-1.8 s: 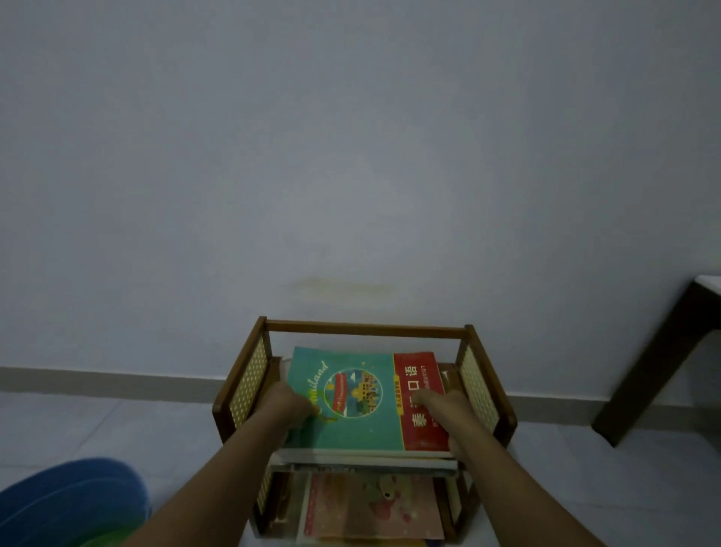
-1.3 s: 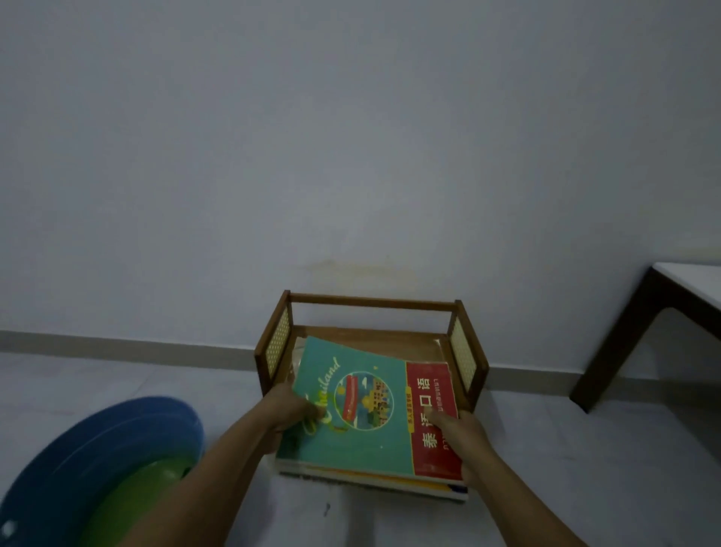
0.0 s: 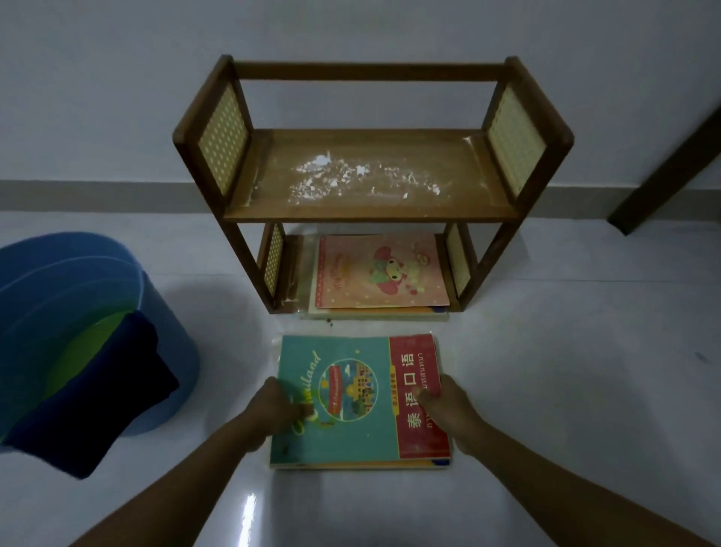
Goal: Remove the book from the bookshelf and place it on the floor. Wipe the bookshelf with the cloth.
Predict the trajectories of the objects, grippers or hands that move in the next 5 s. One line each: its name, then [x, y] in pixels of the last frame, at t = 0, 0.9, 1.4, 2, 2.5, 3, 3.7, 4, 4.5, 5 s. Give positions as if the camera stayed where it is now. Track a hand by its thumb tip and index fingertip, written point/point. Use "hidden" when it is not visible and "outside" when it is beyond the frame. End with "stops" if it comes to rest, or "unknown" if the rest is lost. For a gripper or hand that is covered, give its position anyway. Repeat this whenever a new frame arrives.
teal and red Thai textbook stack: [360, 399] [363, 425] [363, 425] [363, 425] hidden hidden hidden hidden hidden hidden
pink My Melody notebook: [380, 272] [378, 274] [376, 311] [366, 382] [359, 345] stops
yellow and purple book in plastic sleeve: [374, 311] [373, 314] [373, 367] [357, 451] hidden hidden hidden hidden hidden hidden
dark blue cloth: [96, 397] [96, 397] [96, 397] [96, 397] [157, 371] [158, 307] [390, 178] [309, 190] [437, 172] [454, 166]
left hand: [309, 412]/[303, 406] [340, 269]/[339, 275] [316, 307]/[319, 319] [286, 391]/[256, 375] [98, 399]/[94, 391] [51, 278]/[51, 233] [241, 108]/[226, 51] [218, 121]/[206, 52] [218, 111]/[201, 63] [213, 115]/[202, 70]
right hand: [410, 390]/[416, 388] [413, 289]/[429, 277] [430, 302]/[436, 297] [396, 367]/[430, 329] [114, 381]/[88, 303] [80, 315]/[107, 284] [358, 169]/[389, 134] [265, 183]/[272, 147] [402, 157]/[428, 135] [435, 163]/[449, 148]

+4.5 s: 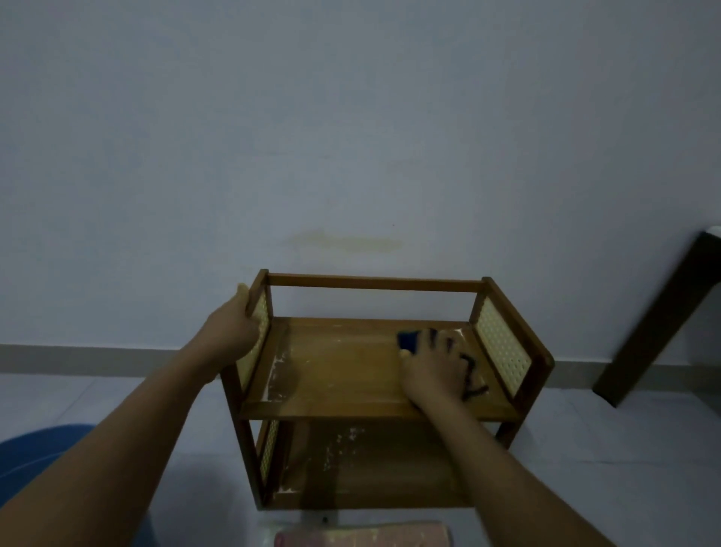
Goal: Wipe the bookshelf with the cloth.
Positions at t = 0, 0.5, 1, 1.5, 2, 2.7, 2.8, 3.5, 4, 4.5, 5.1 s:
dark blue cloth: [434, 355] [449, 352] [363, 357] [276, 385] [337, 329] [326, 372] [287, 385] [426, 346] [279, 383] [381, 357] [436, 330]
left hand: [253, 318]/[246, 280] [248, 321]/[245, 284] [248, 320]/[244, 282] [248, 321]/[256, 293] [248, 324]/[256, 291] [248, 326]/[246, 277] stops
right hand: [405, 350]/[426, 329] [436, 359]/[445, 342] [358, 366]/[359, 348] [268, 403]/[259, 372] [332, 333]/[328, 323] [308, 388]/[309, 370] [253, 409]/[252, 379] [400, 338]/[422, 317] [272, 402]/[263, 379] [368, 370]/[371, 354] [431, 324]/[439, 311]

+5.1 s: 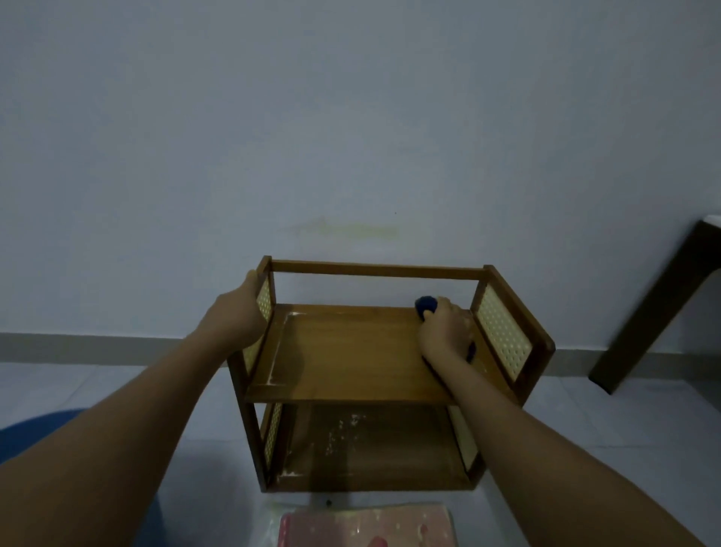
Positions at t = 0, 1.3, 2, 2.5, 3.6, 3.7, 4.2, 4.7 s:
dark blue cloth: [437, 317] [382, 438] [306, 455] [332, 452] [307, 412] [308, 407] [392, 417] [312, 455]
left hand: [253, 310]/[252, 263] [273, 425]/[263, 407] [267, 427]/[270, 409] [267, 428]/[269, 411] [269, 430]/[262, 407] [268, 430]/[260, 409] [270, 432]/[270, 411] [271, 432]/[269, 411]
right hand: [433, 310]/[440, 297] [398, 474]/[363, 440] [299, 474]/[286, 442] [321, 470]/[315, 443] [302, 429]/[294, 400] [310, 420]/[300, 395] [380, 406]/[398, 388] [323, 473]/[309, 442]

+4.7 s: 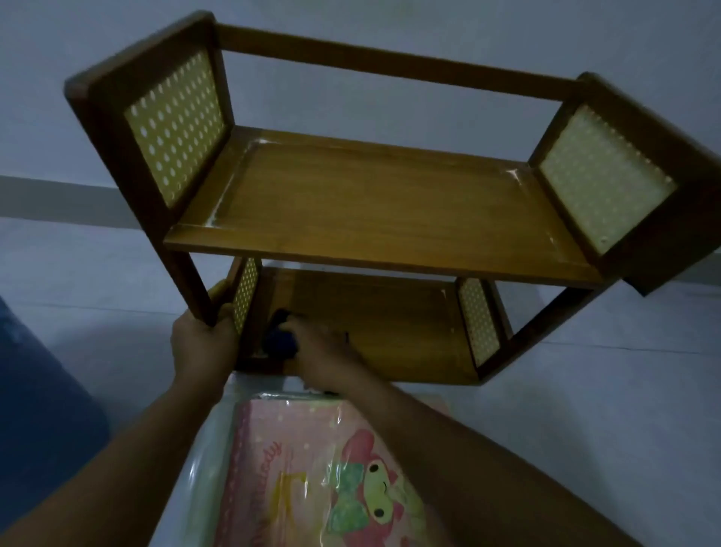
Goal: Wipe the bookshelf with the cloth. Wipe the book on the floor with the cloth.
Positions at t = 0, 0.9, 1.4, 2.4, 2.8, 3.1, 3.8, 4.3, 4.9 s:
pink My Melody notebook: [332, 483] [332, 483] [332, 483] [332, 483] [332, 483] [332, 483] [332, 483] [332, 483] [356, 476]
dark blue cloth: [287, 338] [325, 330] [450, 381] outside [237, 519] [345, 427] [329, 544] [413, 538] [520, 509]
left hand: [229, 307]/[227, 282] [227, 308]/[229, 281] [249, 395]/[219, 338] outside/[215, 472] outside/[190, 475] outside/[221, 474] outside/[238, 476] outside/[242, 479] outside
right hand: [301, 359]/[284, 324] [330, 339]/[319, 304] [470, 407]/[451, 360] outside outside/[190, 529] [350, 479]/[336, 407] outside/[311, 534] outside/[403, 510] [531, 482]/[511, 463]

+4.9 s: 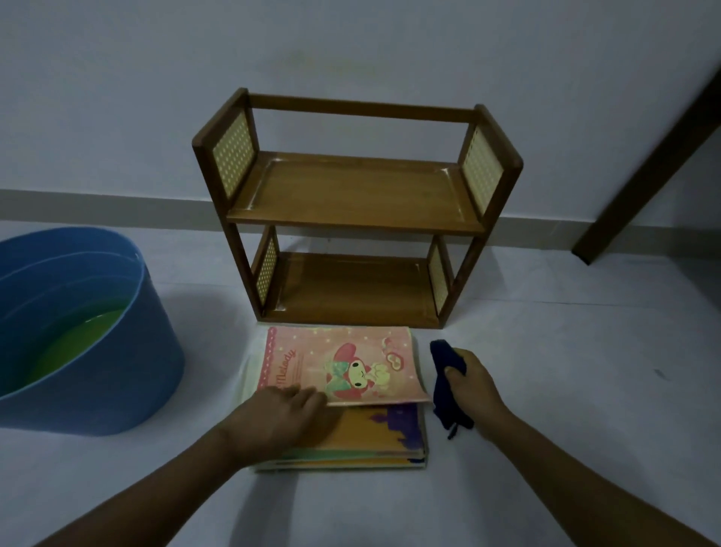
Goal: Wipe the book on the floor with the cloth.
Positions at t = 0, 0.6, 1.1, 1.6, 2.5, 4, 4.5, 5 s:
pink My Melody notebook: [341, 365] [343, 377] [345, 381] [345, 381] [355, 341] [535, 417] [541, 410] [541, 410]
dark blue cloth: [448, 386] [445, 345] [331, 386] [374, 333] [448, 437] [448, 437] [440, 425] [347, 376]
left hand: [310, 444]/[322, 403] [297, 357]/[298, 369] [310, 443]/[296, 361] [319, 450]/[297, 367] [299, 371]/[321, 345] [531, 411]/[515, 389] [367, 395]/[360, 336] [281, 444]/[267, 356]
right hand: [452, 365]/[442, 357] [453, 333]/[453, 305] [332, 403]/[318, 368] [371, 347]/[365, 312] [432, 373]/[429, 320] [559, 390]/[573, 367] [435, 456]/[433, 395] [332, 418]/[339, 365]

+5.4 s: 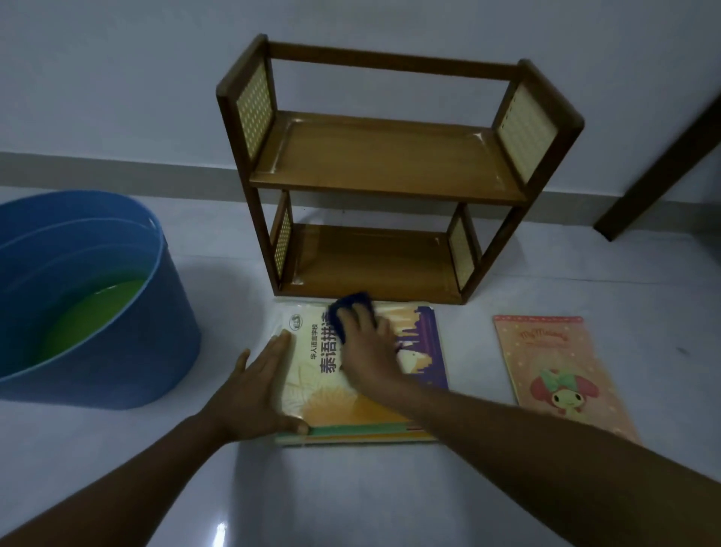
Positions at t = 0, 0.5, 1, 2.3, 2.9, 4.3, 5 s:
yellow and purple book in plastic sleeve: [355, 365] [355, 365] [355, 365] [388, 340] [385, 371] stops
dark blue cloth: [353, 317] [376, 339] [457, 362] [479, 404] [464, 374] [396, 294] [473, 375]
left hand: [314, 422]/[286, 328] [314, 419]/[282, 326] [340, 433]/[333, 356] [349, 319]/[357, 316] [345, 397]/[340, 317] [343, 397]/[330, 308] [336, 440]/[365, 370]
right hand: [347, 348]/[342, 306] [375, 371]/[364, 330] [457, 361]/[458, 334] [451, 344]/[445, 334] [459, 359]/[458, 328] [397, 313]/[391, 279] [468, 385]/[470, 349]

